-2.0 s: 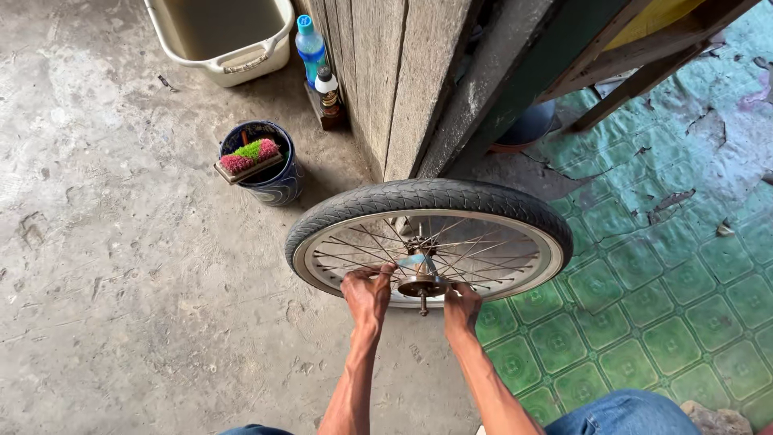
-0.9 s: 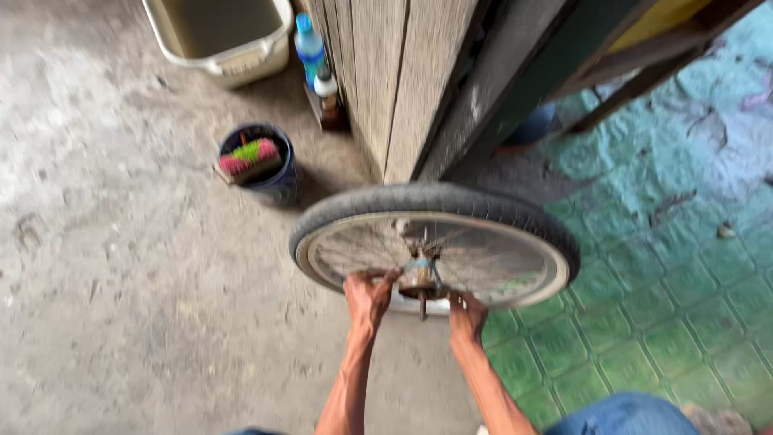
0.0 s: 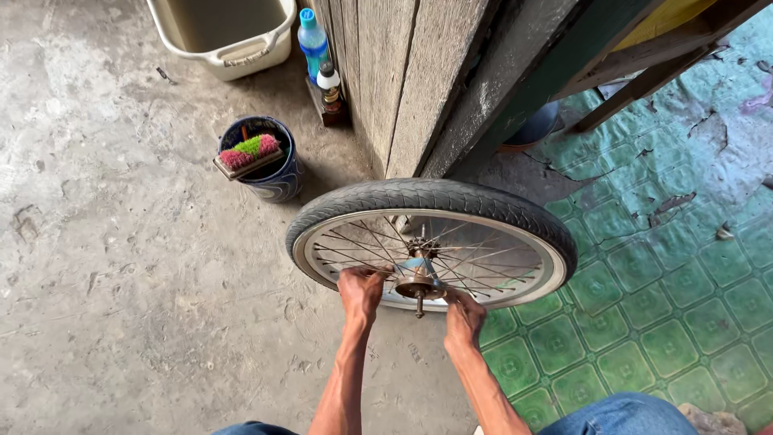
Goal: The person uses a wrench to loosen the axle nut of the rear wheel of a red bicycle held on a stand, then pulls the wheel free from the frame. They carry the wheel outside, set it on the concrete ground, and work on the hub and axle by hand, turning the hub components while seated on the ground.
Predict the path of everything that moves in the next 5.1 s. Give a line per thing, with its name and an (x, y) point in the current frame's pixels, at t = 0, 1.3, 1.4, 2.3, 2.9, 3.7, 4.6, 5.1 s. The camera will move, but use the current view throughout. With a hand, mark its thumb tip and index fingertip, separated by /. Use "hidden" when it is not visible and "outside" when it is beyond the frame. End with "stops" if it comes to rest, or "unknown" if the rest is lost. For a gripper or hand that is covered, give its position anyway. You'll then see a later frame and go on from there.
left hand: (392, 263)/(374, 283) (391, 259)/(380, 268) (389, 263)/(381, 271) (391, 266)/(384, 271) (394, 266)/(386, 278) (403, 264)/(406, 277) (405, 272)/(410, 267) (400, 258)/(409, 265)
right hand: (446, 250)/(440, 243) (447, 252)/(444, 232) (440, 235)/(439, 221) (443, 250)/(436, 253) (431, 252)/(427, 256) (422, 256)/(411, 252) (432, 255)/(410, 253) (449, 241)/(443, 256)

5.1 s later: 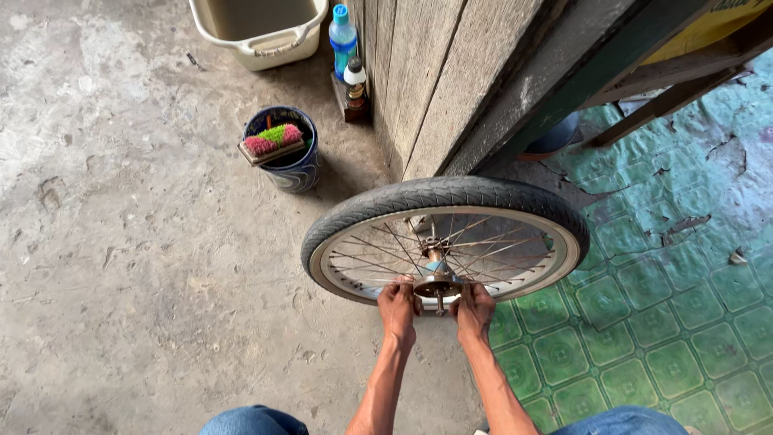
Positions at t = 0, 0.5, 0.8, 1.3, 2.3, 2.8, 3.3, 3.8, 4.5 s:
bicycle wheel with black tire: (441, 248) (439, 248) (441, 247) (442, 245) (451, 243) (451, 239) (450, 238) (448, 237) (454, 234)
right hand: (461, 248)/(453, 263) (446, 257)/(449, 254) (454, 254)/(444, 251) (455, 242)/(446, 230) (455, 252)/(456, 257) (463, 255)/(466, 253) (470, 251)/(459, 240) (465, 252)/(458, 247) (476, 266)/(465, 252)

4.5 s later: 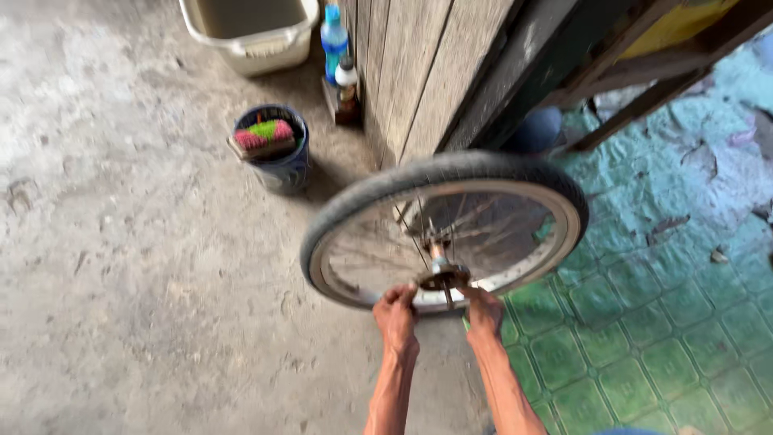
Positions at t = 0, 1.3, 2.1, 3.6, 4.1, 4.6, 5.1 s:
left hand: (411, 272)/(411, 277) (406, 250)/(410, 261) (413, 269)/(415, 267) (406, 258)/(410, 268) (410, 261)/(410, 260) (404, 263)/(405, 262) (410, 267)/(414, 266)
right hand: (464, 268)/(453, 255) (463, 263)/(466, 265) (465, 254)/(457, 257) (458, 245)/(455, 253) (461, 258)/(457, 256) (468, 255)/(455, 247) (464, 246)/(460, 257)

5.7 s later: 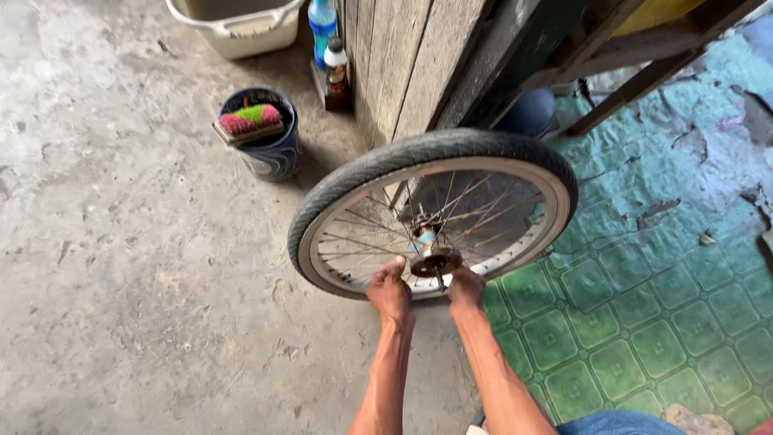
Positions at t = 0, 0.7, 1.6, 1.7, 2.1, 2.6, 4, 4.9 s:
right hand: (448, 239)/(448, 241) (441, 239)/(443, 238) (440, 241)/(442, 235) (449, 238)/(444, 244) (455, 241)/(445, 223) (447, 242)/(444, 242) (454, 239)/(447, 235) (449, 226)/(446, 227)

